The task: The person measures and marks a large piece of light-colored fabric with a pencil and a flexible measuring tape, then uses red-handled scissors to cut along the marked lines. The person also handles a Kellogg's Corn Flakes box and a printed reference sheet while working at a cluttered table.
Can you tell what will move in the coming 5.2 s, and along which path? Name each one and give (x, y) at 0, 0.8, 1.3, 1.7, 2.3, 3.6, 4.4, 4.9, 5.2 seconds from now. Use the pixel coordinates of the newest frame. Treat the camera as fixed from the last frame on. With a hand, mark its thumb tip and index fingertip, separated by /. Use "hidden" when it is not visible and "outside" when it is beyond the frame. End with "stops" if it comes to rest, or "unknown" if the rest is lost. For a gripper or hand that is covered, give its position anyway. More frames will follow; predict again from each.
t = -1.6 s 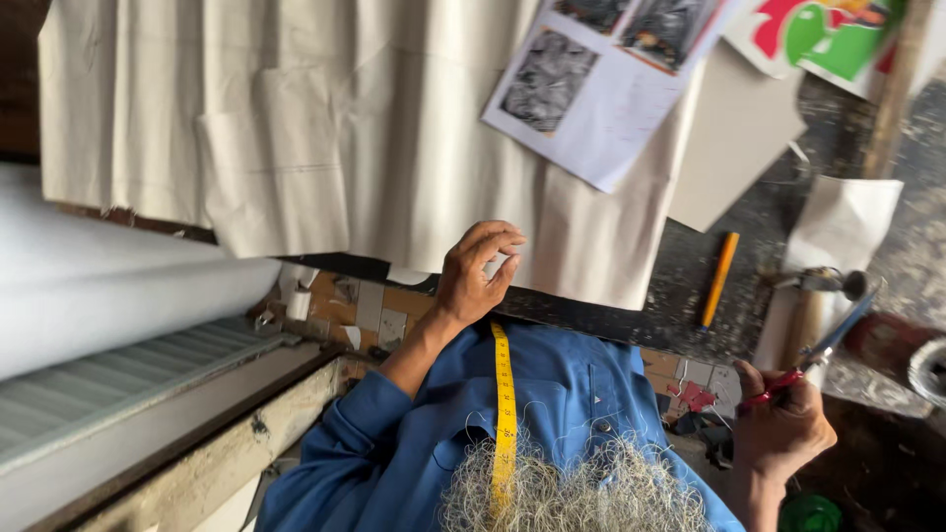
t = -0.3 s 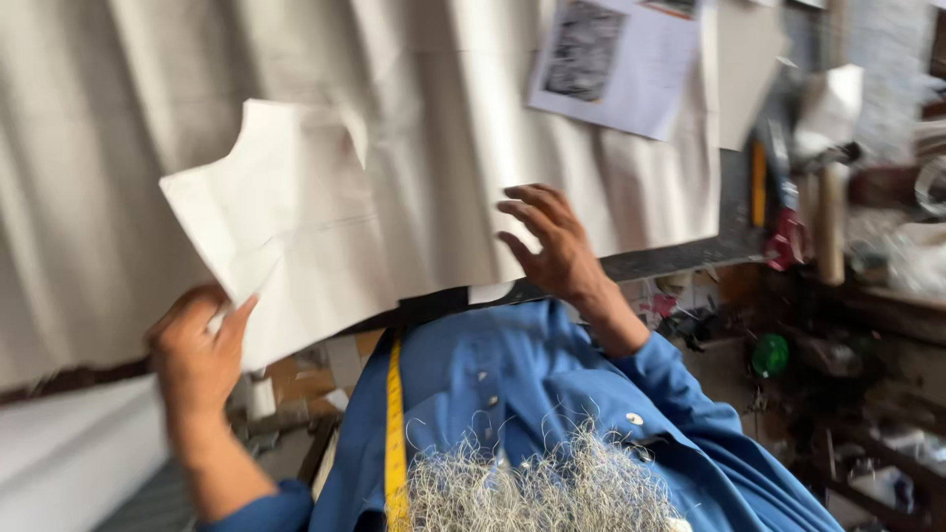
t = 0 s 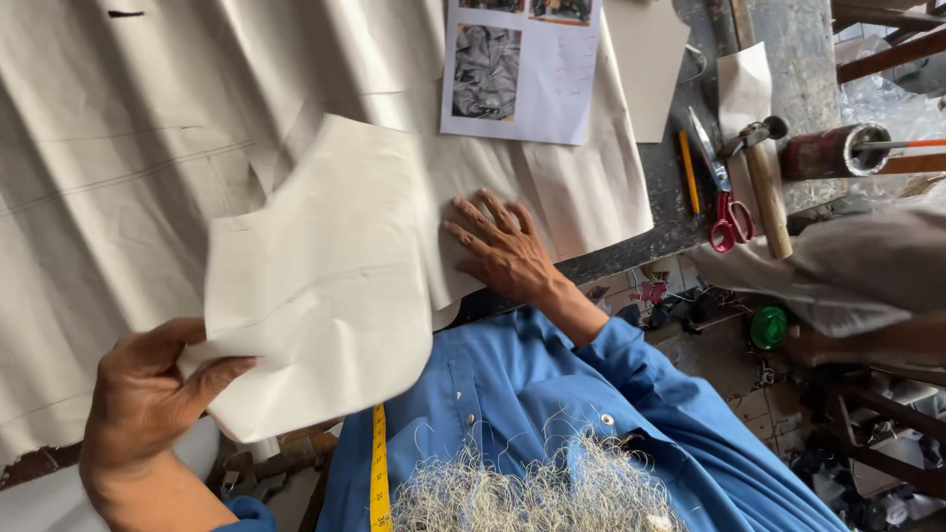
large bodice-shaped paper pattern: (322, 281) (406, 193) (383, 198) (402, 196) (409, 177) (436, 216) (555, 201) (803, 141) (859, 106)
wooden-handled hammer: (766, 180) (766, 180) (766, 180) (766, 180) (766, 180) (806, 233) (808, 237) (834, 248) (813, 252)
left hand: (249, 350)/(241, 314) (407, 204)/(390, 165) (430, 228)/(410, 182) (414, 210)/(383, 172) (393, 194)/(357, 158) (378, 215)/(340, 185) (503, 229)/(467, 208) (725, 156)/(722, 150) (790, 162)/(786, 139)
right hand: (463, 264)/(453, 223) (500, 239)/(485, 214) (469, 262)/(452, 223) (457, 234)/(446, 186) (454, 233)/(444, 182) (776, 254)/(810, 241) (791, 260)/(817, 237) (823, 271)/(848, 248) (814, 268)/(838, 249)

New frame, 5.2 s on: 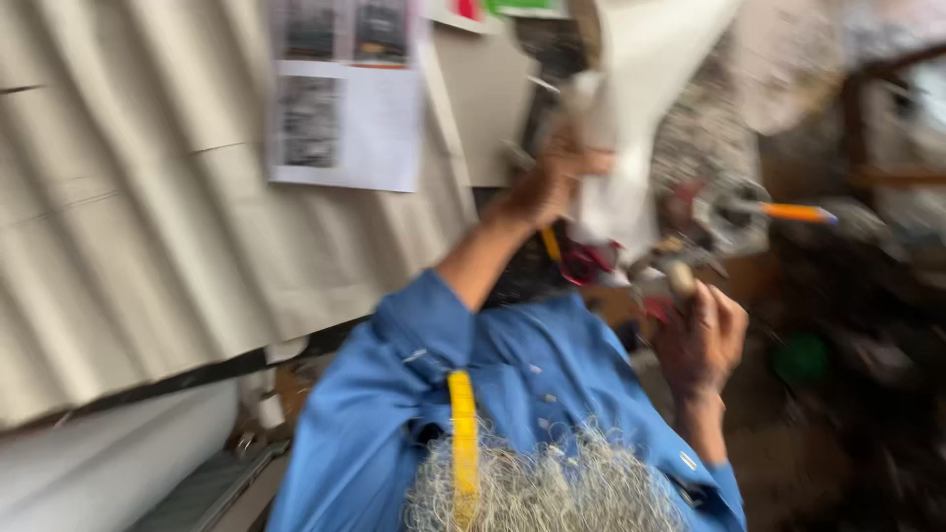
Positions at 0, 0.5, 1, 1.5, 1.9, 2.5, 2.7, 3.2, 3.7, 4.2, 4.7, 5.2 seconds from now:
red-handled scissors: (579, 254) (579, 254) (579, 254) (579, 254) (579, 254) (603, 169) (613, 219) (326, 299) (328, 294) (295, 273) stops
large bodice-shaped paper pattern: (636, 96) (654, 126) (578, 112) (610, 36) (581, 141) stops
wooden-handled hammer: (680, 288) (749, 274) (638, 240) (586, 111) (591, 150) (591, 150) (591, 150) (591, 150) (591, 150) (591, 150) (603, 208) (595, 213)
narrow rectangular paper pattern strip: (648, 146) (648, 146) (648, 146) (648, 146) (648, 146) (648, 146) (648, 146) (648, 146) (648, 146) (648, 146) (648, 146) (589, 289)
left hand: (608, 166)/(620, 135) (595, 154)/(612, 153) (536, 156)/(502, 136) (552, 64)/(508, 21) (391, 184)/(384, 167) (266, 326)/(258, 320) (183, 324)/(158, 306) (186, 314)/(176, 284) (116, 295)/(113, 283) (198, 332)/(206, 323) (581, 358)/(602, 341) (538, 369)/(571, 331)
right hand: (684, 310)/(706, 290) (745, 242)/(765, 229) (615, 248)/(630, 219) (582, 132)/(601, 87) (546, 230)/(559, 218) (612, 218)/(628, 200) (602, 256)/(613, 261) (331, 351)/(344, 355) (326, 331)/(347, 337) (432, 282)/(426, 266) (595, 226)/(602, 177) (574, 221)/(578, 194)

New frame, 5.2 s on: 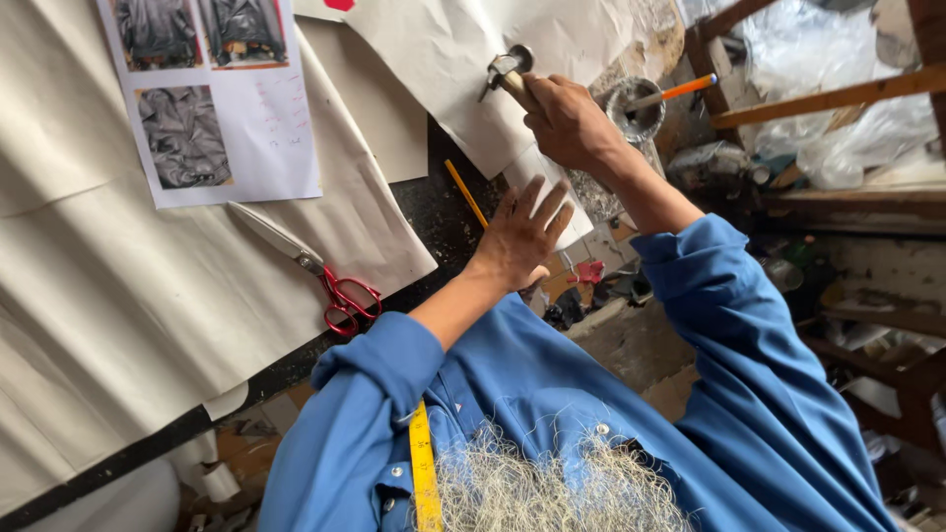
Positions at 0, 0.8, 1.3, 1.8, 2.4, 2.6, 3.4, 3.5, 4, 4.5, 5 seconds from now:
wooden-handled hammer: (540, 106) (542, 92) (511, 39) stops
narrow rectangular paper pattern strip: (544, 195) (443, 224) (252, 301) (72, 405) (46, 374) (54, 369) (75, 365) (82, 355) (95, 345) stops
left hand: (549, 253)/(564, 207) (369, 202)/(382, 198) (158, 341)/(165, 334) (22, 392)/(3, 398) (135, 383)/(88, 349) (136, 381)/(95, 346) (169, 371)/(116, 338) (168, 371)/(114, 336) (154, 363)/(119, 312) (170, 351)/(132, 307) (208, 344)/(149, 309)
right hand: (529, 116)/(523, 90) (517, 97)/(518, 64) (363, 284)/(359, 263) (208, 386)/(174, 397) (230, 345)/(194, 335) (205, 353)/(178, 343) (177, 325)/(182, 297) (171, 323)/(179, 294) (376, 185)/(387, 177) (497, 215)/(503, 209) (465, 214)/(475, 209)

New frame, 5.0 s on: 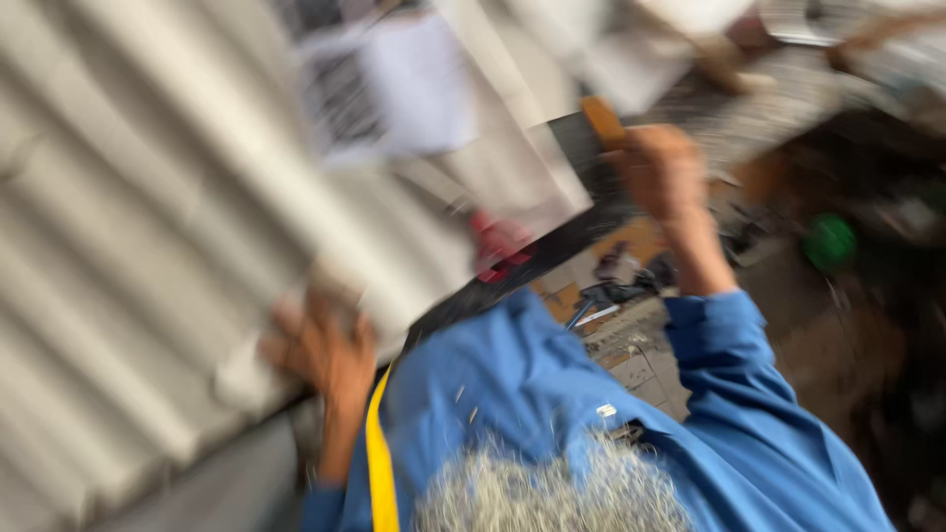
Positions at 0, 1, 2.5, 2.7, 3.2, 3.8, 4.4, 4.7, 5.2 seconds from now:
narrow rectangular paper pattern strip: (288, 340) (271, 351) (259, 372) (265, 384) (199, 401) (178, 400) (165, 393) (158, 388) (173, 408)
yellow-orange pencil: (606, 126) (308, 316) (428, 100) (329, 250) stops
left hand: (369, 323)/(315, 297) (295, 353)/(277, 316) (321, 362)/(297, 334) (326, 365)/(295, 337) (270, 446)/(227, 426) (272, 442)/(208, 433) (286, 425)/(210, 426) (279, 424)/(205, 423) (275, 447)/(212, 441)
right hand: (609, 155)/(620, 148) (315, 317)/(303, 303) (470, 101)/(468, 87) (356, 266)/(342, 237) (207, 337)/(201, 324) (130, 334)/(118, 319) (95, 335)/(108, 327) (86, 330)/(100, 315) (160, 389)/(112, 366)

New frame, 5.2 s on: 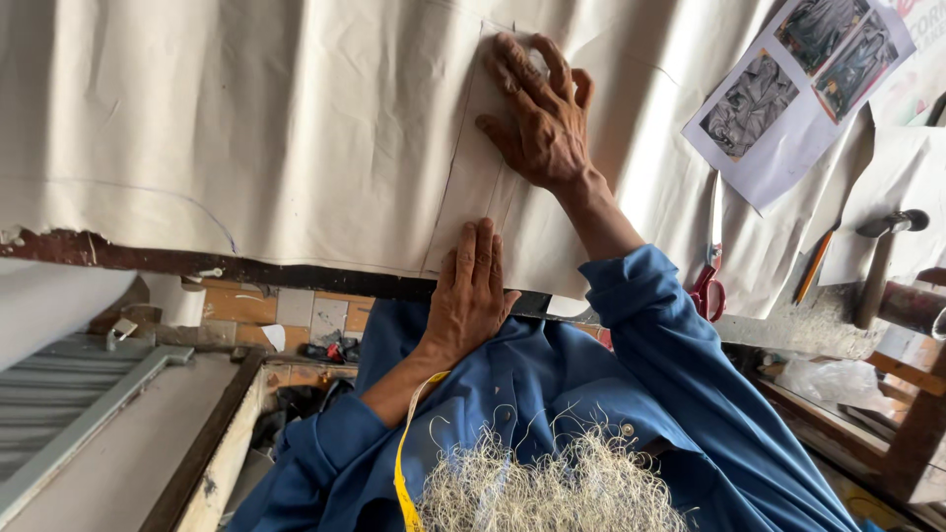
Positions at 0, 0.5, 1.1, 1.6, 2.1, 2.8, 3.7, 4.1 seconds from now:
narrow rectangular paper pattern strip: (480, 160) (479, 162) (493, 165) (507, 189) (498, 186) (508, 191) (505, 202) (514, 198)
left hand: (518, 293)/(492, 233) (501, 291)/(493, 241) (472, 265)/(486, 256) (472, 281)/(473, 237) (471, 281)/(472, 228) (473, 277)/(484, 232) stops
right hand: (478, 123)/(493, 57) (476, 127)/(489, 62) (479, 134)/(492, 68) (480, 154)/(489, 94) (487, 152)/(500, 90) (502, 150)/(517, 92) unknown

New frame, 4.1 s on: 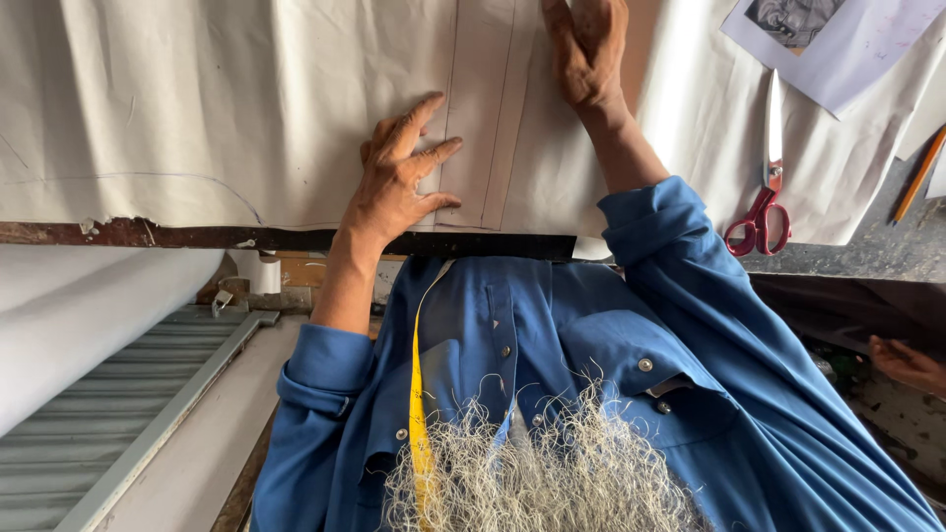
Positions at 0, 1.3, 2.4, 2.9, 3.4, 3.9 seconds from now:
narrow rectangular paper pattern strip: (485, 106) (517, 116) (421, 163) stops
yellow-orange pencil: (919, 174) (919, 174) (751, 94) outside outside outside
left hand: (457, 209)/(462, 149) (515, 120)/(558, 10) (376, 143)/(435, 54) (385, 148)/(435, 48) (375, 152)/(433, 57) (377, 148)/(434, 50)
right hand: outside (548, 43)/outside (662, 83)/(659, 89) (477, 42)/(477, 34) (470, 44)/(471, 31) outside

